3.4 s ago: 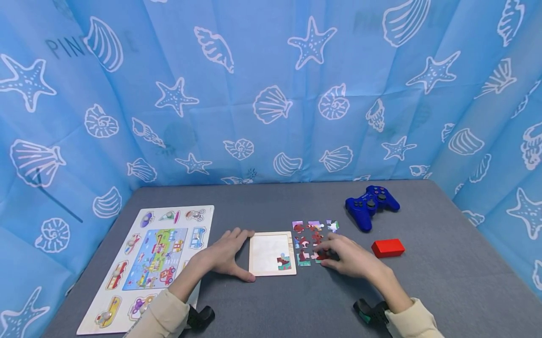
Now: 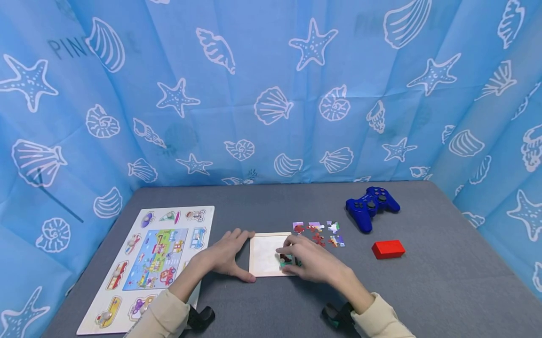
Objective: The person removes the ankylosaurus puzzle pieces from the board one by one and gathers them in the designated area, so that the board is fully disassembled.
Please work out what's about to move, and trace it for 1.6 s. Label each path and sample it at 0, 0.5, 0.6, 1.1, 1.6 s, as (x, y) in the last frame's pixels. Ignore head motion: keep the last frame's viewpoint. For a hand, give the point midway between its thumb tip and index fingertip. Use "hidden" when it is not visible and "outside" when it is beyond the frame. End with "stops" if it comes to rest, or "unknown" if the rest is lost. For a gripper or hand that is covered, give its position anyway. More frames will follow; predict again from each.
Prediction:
green and red jigsaw corner piece: (285, 261) (306, 257) (311, 256) (340, 251) (340, 257)
right hand: (284, 263) (306, 258) (311, 259) (338, 256) (338, 261)

